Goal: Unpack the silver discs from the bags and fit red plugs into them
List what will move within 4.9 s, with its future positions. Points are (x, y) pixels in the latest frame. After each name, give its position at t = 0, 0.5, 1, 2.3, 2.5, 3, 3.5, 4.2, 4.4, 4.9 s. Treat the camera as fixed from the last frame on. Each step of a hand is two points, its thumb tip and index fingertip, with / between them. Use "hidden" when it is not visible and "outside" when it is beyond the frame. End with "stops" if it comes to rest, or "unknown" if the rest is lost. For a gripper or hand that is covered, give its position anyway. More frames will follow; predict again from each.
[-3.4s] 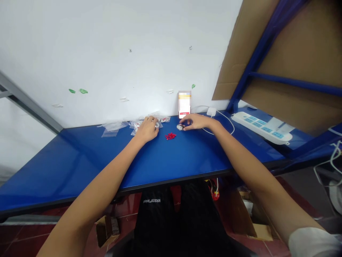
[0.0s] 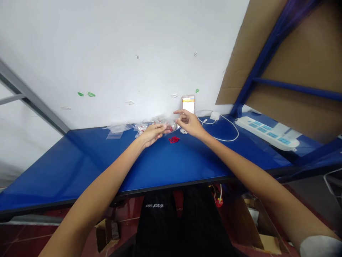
silver disc: (172, 126) (170, 127) (167, 126) (113, 102) (108, 100) (140, 109) (163, 121) (163, 122) (163, 122) (163, 124)
clear plastic bag: (170, 124) (171, 125) (173, 125) (138, 119) (125, 123) (117, 128) stops
left hand: (168, 127)/(170, 127) (169, 128)/(169, 128) (166, 127)/(164, 125) (113, 102)/(112, 103) (106, 101)/(104, 101) (140, 109)/(139, 109) (164, 121)/(162, 121) stops
right hand: (175, 120)/(174, 115) (176, 121)/(176, 113) (177, 120)/(177, 113) (140, 118)/(143, 113) (120, 117)/(126, 113) (155, 120)/(156, 118) (162, 122)/(164, 122) (162, 121)/(166, 122) stops

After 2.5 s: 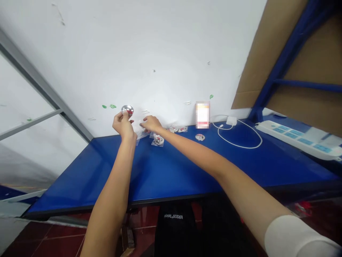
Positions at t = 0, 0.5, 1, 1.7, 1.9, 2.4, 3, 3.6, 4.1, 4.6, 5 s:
silver disc: (127, 111) (156, 118) (178, 128) (178, 129) (178, 129) (178, 132) (179, 132) (180, 133) (182, 130) stops
clear plastic bag: (141, 131) (134, 136) stops
left hand: (126, 112)/(124, 113) (156, 118)/(154, 118) (179, 128)/(177, 128) (179, 129)/(175, 128) (178, 129)/(174, 127) (177, 130)/(175, 129) (182, 135)/(176, 127) (180, 131)/(177, 132) (176, 130)/(174, 132) stops
right hand: (137, 126)/(142, 122) (171, 128)/(171, 126) (177, 129)/(179, 129) (177, 129)/(181, 129) (178, 127)/(182, 129) (177, 127)/(183, 130) (178, 129)/(184, 130) (179, 127)/(185, 129) (182, 126)/(186, 127) (185, 128)/(185, 124) (181, 131)/(179, 133)

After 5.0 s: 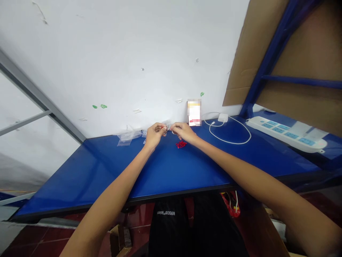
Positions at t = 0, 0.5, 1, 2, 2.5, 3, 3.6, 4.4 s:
silver disc: (174, 128) (175, 126) (176, 127) (183, 124) (185, 136) (189, 122) (196, 112) (185, 120)
left hand: (168, 127)/(166, 128) (169, 128)/(167, 126) (170, 129)/(168, 127) (170, 129)/(169, 124) (170, 129)/(170, 126) (175, 135)/(174, 131) (197, 136)/(193, 134) (180, 124)/(180, 121)
right hand: (172, 129)/(170, 131) (171, 128)/(169, 127) (171, 129)/(170, 128) (177, 129)/(176, 128) (184, 144)/(182, 142) (185, 127)/(185, 127) (190, 114)/(190, 114) (187, 121)/(183, 120)

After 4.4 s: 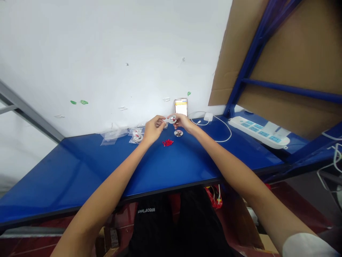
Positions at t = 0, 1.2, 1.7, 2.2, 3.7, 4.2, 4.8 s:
silver disc: (172, 119) (169, 121) (175, 118) (177, 119) (177, 133) stops
small red plug: hidden (164, 124) (169, 136) hidden hidden hidden hidden
left hand: (166, 124)/(166, 121) (163, 122)/(163, 123) (167, 136)/(168, 135) (166, 144)/(166, 142) (163, 136)/(162, 138) stops
right hand: (174, 121)/(170, 120) (166, 126)/(163, 122) (172, 124)/(170, 118) (172, 119)/(169, 115) (178, 138)/(176, 133) (179, 138)/(176, 133) (180, 138)/(178, 134)

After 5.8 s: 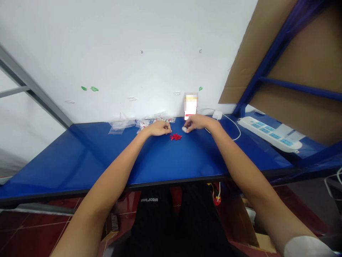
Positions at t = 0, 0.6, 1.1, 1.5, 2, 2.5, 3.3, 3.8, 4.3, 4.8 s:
silver disc: hidden hidden (158, 122) (158, 122) (158, 122) (159, 121) (160, 120) (170, 115) (175, 111) (174, 115)
clear plastic bag: hidden hidden (158, 120) (158, 120) (158, 120) (159, 119) (160, 118) (170, 116) (172, 117) (174, 115)
left hand: (170, 133)/(169, 134) (174, 132)/(173, 133) (178, 139)/(180, 139) (175, 139)/(178, 139) (158, 115)/(159, 113) (157, 123)/(156, 119) (159, 119)/(160, 119) (171, 111)/(168, 114) (166, 111)/(164, 111) (172, 112)/(173, 116)
right hand: (187, 132)/(185, 129) (186, 131)/(184, 127) (185, 132)/(184, 127) (186, 132)/(184, 127) (185, 132)/(184, 128) (184, 131)/(183, 127) (181, 130)/(180, 123) (170, 118)/(170, 121) (171, 113)/(174, 118) (173, 112)/(172, 116)

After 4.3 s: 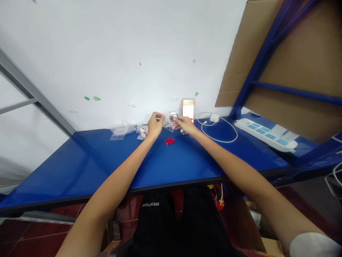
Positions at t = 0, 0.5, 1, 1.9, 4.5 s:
silver disc: (174, 116) (173, 120) (174, 120) (169, 125) (162, 134)
clear plastic bag: (171, 122) (172, 120) (175, 118) (179, 109) hidden
left hand: (165, 116)/(163, 117) (170, 118)/(172, 121) (174, 121)/(176, 123) (176, 126)/(174, 126) unknown
right hand: (170, 118)/(172, 123) (171, 117)/(171, 121) (175, 114)/(178, 122) (187, 103)/(183, 108) (165, 133)/(162, 128)

